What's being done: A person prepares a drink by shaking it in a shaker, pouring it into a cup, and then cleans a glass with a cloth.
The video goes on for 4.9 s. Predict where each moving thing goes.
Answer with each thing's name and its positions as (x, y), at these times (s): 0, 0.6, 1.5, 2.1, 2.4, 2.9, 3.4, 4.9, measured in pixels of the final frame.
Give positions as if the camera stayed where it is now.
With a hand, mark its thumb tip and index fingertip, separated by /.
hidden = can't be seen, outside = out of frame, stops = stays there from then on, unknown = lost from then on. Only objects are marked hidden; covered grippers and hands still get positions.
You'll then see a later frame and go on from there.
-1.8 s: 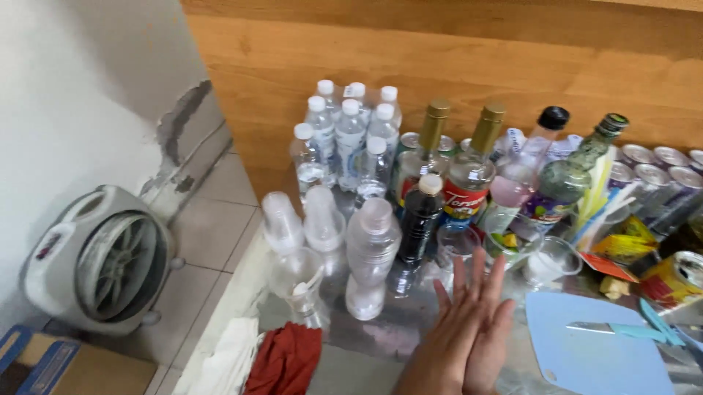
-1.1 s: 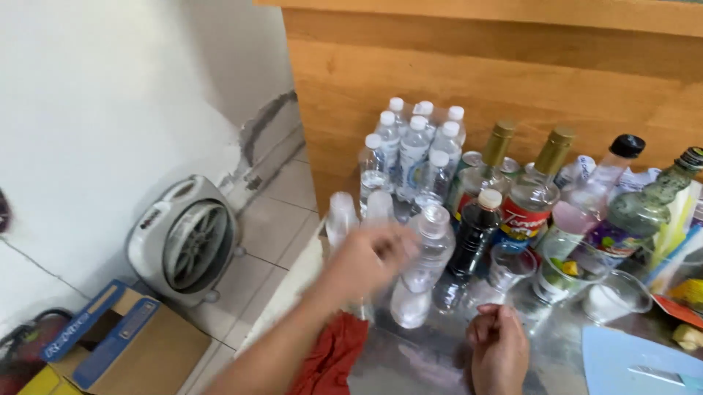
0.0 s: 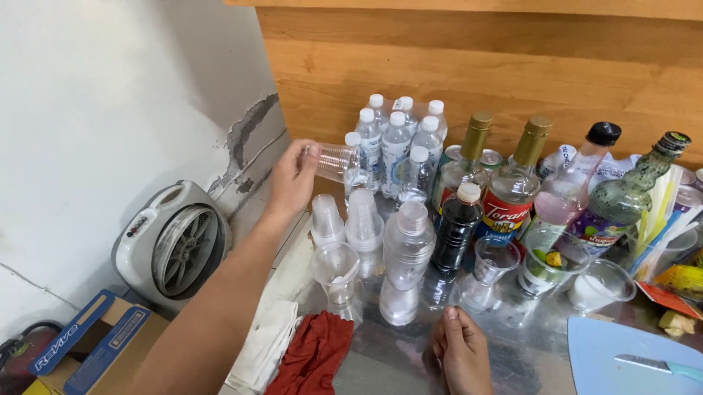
clear plastic cup: (333, 162) (317, 173) (202, 330) (208, 341) (220, 347) (224, 344) (232, 339) (267, 313)
white cloth: (264, 346) (264, 346) (264, 346) (237, 350) (258, 339) (263, 334) (245, 355) (287, 332)
left hand: (316, 148)/(321, 152) (339, 188)/(326, 168) (213, 345)/(194, 321) (219, 339)/(223, 321) (222, 342)/(235, 324) (208, 362)/(244, 325) (243, 354)/(242, 324) (262, 286)/(256, 282)
right hand: (450, 307)/(445, 337) (442, 308)/(440, 333) (283, 319)/(298, 294) (239, 362)/(224, 363) (247, 350)/(261, 320) (255, 345)/(258, 340) (239, 378)/(228, 357) (292, 347)/(273, 327)

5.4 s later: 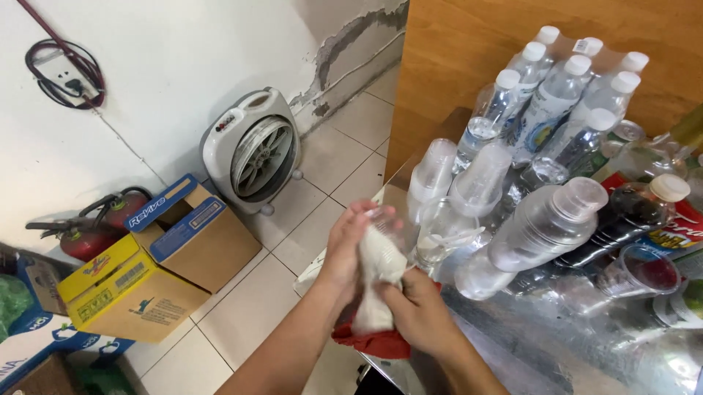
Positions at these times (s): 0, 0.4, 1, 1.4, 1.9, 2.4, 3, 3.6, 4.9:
clear plastic cup: (377, 235) (370, 247) (369, 253) (368, 250) (372, 248) (348, 235) (359, 259) (352, 253) (309, 216)
white cloth: (377, 276) (373, 286) (367, 277) (373, 305) (373, 292) (395, 293) (372, 277) (364, 280) (351, 284)
left hand: (364, 219)/(375, 205) (386, 234)/(377, 224) (377, 222)/(364, 216) (360, 228)/(357, 211) (377, 224)/(369, 217) (371, 239)/(360, 210) (368, 258)/(376, 217) (366, 263)/(361, 206) (303, 235)/(317, 199)
right hand: (380, 289)/(377, 284) (374, 289)/(365, 291) (374, 290)/(368, 278) (370, 295)/(363, 285) (371, 303)/(366, 304) (408, 279)/(400, 263) (373, 293)/(358, 263) (371, 300)/(353, 270) (380, 316)/(357, 301)

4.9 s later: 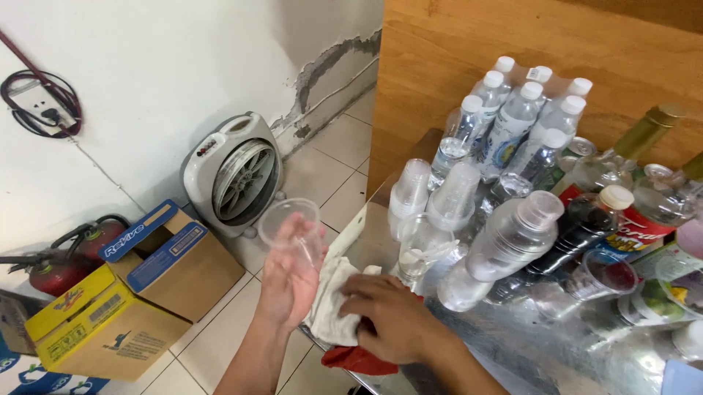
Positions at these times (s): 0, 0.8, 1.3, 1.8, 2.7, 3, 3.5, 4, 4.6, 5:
clear plastic cup: (294, 235) (584, 352) (643, 371) (623, 363) (584, 370) (596, 369) (606, 366) (610, 362) (599, 355) (594, 357)
white cloth: (337, 301) (346, 282) (346, 282) (346, 282) (346, 282) (346, 282) (346, 282) (346, 282) hidden hidden
plastic cup of white powder: (690, 340) (690, 340) (690, 340) (690, 340) (690, 340) (690, 340) (690, 340) (690, 340) outside outside
left hand: (289, 253)/(301, 218) (561, 377)/(568, 316) (606, 379)/(617, 341) (600, 385)/(610, 328) outside/(591, 347) outside/(606, 338) (589, 390)/(614, 331) (589, 386)/(608, 322) (586, 383)/(604, 324) (582, 383)/(600, 325)
right hand: (366, 330)/(343, 317) (559, 378)/(571, 332) (622, 389)/(633, 353) (602, 382)/(617, 343) (669, 369)/(670, 381) outside (693, 363)/outside outside outside outside

